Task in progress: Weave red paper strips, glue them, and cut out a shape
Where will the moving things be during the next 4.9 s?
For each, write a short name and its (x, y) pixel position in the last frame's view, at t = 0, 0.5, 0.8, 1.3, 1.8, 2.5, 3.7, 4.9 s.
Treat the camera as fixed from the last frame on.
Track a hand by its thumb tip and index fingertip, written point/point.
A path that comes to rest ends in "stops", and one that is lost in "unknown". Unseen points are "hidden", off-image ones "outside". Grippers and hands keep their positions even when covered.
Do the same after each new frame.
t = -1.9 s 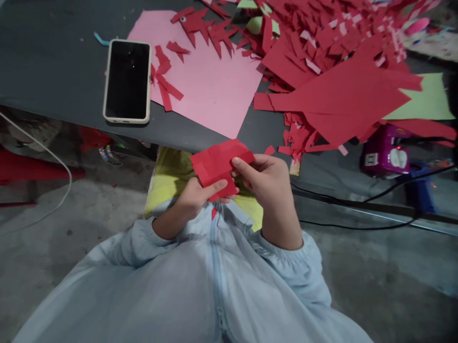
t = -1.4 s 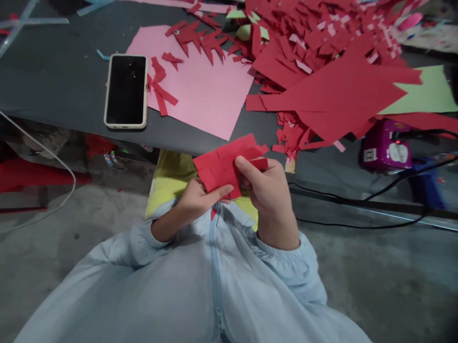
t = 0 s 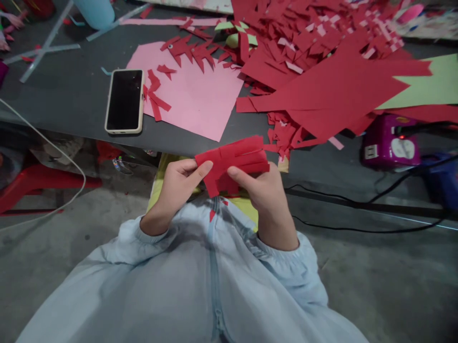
woven red paper strip piece: (229, 162) (222, 172) (220, 173) (216, 170) (224, 146) (221, 146) (226, 148) (225, 165)
left hand: (212, 165)/(206, 179) (213, 167)/(212, 170) (212, 168)/(212, 168) (208, 159)/(206, 161) (208, 127)/(212, 134) (211, 132)/(211, 136) (205, 132)/(221, 150) (226, 159)/(225, 161)
right hand: (228, 167)/(231, 171) (231, 161)/(235, 160) (229, 159)/(236, 159) (232, 153)/(235, 153) (221, 165)/(227, 170) (221, 163)/(227, 168) (211, 172)/(219, 178) (244, 145)/(250, 153)

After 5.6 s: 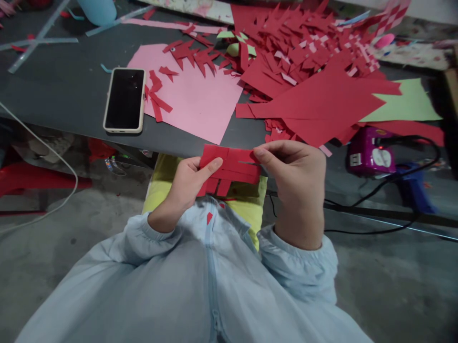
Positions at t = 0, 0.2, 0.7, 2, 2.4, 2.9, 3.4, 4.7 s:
woven red paper strip piece: (226, 168) (225, 167) (229, 162) (227, 156) (229, 156) stops
left hand: (225, 157)/(223, 165) (223, 156)/(222, 162) (230, 165)/(226, 165) (234, 166)/(229, 163) (235, 169)/(233, 163) (229, 158)/(236, 161) (229, 161)/(235, 164) (227, 161)/(234, 165)
right hand: (250, 150)/(255, 156) (271, 138)/(258, 147) (243, 159)/(243, 155) (240, 156)/(242, 163) (242, 153)/(243, 161) (241, 150)/(242, 158) (234, 156)/(236, 165) (237, 154)/(241, 173)

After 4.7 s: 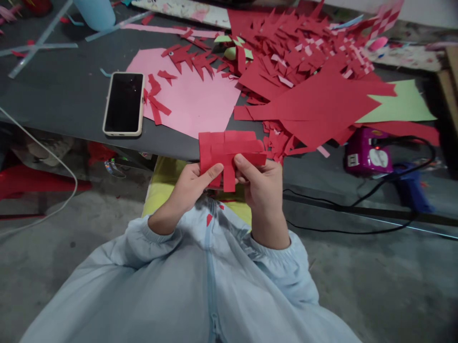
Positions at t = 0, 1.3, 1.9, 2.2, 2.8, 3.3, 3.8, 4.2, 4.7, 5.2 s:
woven red paper strip piece: (228, 155) (227, 153) (218, 152) (218, 147) (220, 145) stops
left hand: (226, 164)/(233, 167) (218, 159)/(218, 170) (213, 153)/(209, 169) (191, 143)/(194, 138) (210, 166)/(215, 157) (209, 162)/(218, 147) (209, 160)/(216, 145) (209, 160)/(216, 146) (209, 161)/(217, 146) (210, 163)/(217, 151)
right hand: (236, 156)/(241, 175) (247, 151)/(246, 172) (245, 149)/(247, 153) (242, 142)/(244, 144) (242, 138)/(244, 143) (230, 152)/(230, 154) (224, 171)/(223, 165) (225, 171)/(224, 166) (231, 163)/(226, 168) (247, 128)/(245, 133)

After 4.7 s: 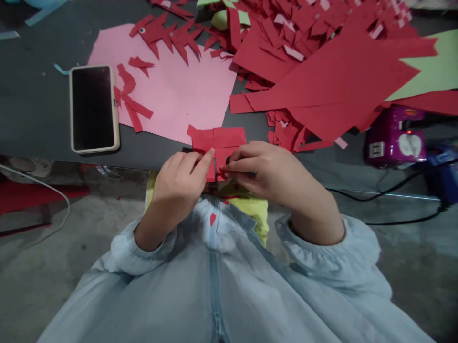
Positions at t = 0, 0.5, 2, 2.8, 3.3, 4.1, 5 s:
woven red paper strip piece: (216, 148) (218, 147) (215, 151) (224, 172) (227, 175) (227, 185) (226, 183)
left hand: (205, 171)/(212, 152) (206, 173)/(212, 158) (196, 181)/(188, 198) (223, 199)/(219, 212) (229, 207)/(224, 210) (225, 186)/(220, 193) (220, 181)/(220, 186)
right hand: (231, 171)/(224, 175) (247, 130)/(244, 135) (225, 187)/(223, 196) (234, 186)/(230, 201) (234, 189)/(234, 195) (231, 198)/(232, 205) (232, 196)/(232, 205)

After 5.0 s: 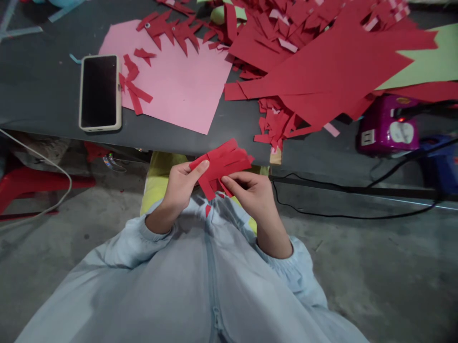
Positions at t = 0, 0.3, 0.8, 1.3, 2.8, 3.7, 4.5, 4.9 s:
left hand: (209, 160)/(211, 168) (212, 161)/(211, 170) (213, 161)/(212, 170) (211, 155)/(215, 157) (216, 157)/(214, 159) (211, 162)/(209, 173) (213, 169)/(211, 171) (214, 175)/(211, 175)
right hand: (222, 178)/(223, 188) (225, 174)/(224, 181) (227, 175)/(224, 181) (225, 174)/(226, 180) (215, 178)/(224, 190) (223, 172)/(226, 183) (224, 183)/(235, 192) (225, 167)/(237, 178)

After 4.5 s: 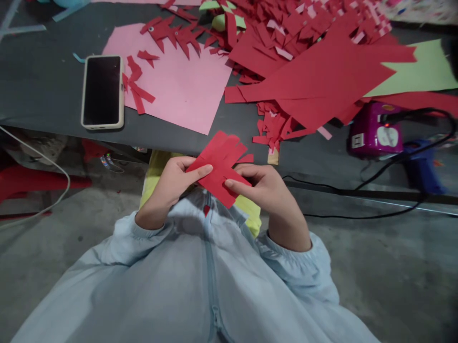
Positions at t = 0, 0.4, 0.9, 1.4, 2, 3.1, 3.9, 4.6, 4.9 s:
woven red paper strip piece: (220, 168) (221, 170) (221, 170) (222, 177) (223, 177) (225, 181) (220, 176) (218, 176) (216, 178)
left hand: (214, 167)/(211, 170) (215, 173)/(212, 173) (214, 175)/(210, 177) (219, 185)/(212, 187) (205, 154)/(209, 178) (220, 172)/(212, 188) (212, 174)/(201, 189) (217, 168)/(216, 170) (218, 169)/(217, 171)
right hand: (224, 181)/(235, 190) (226, 165)/(236, 176) (225, 165)/(234, 177) (217, 175)/(228, 184) (219, 172)/(225, 178) (228, 196)/(219, 198) (231, 165)/(228, 159) (233, 160)/(243, 169) (234, 161)/(247, 171)

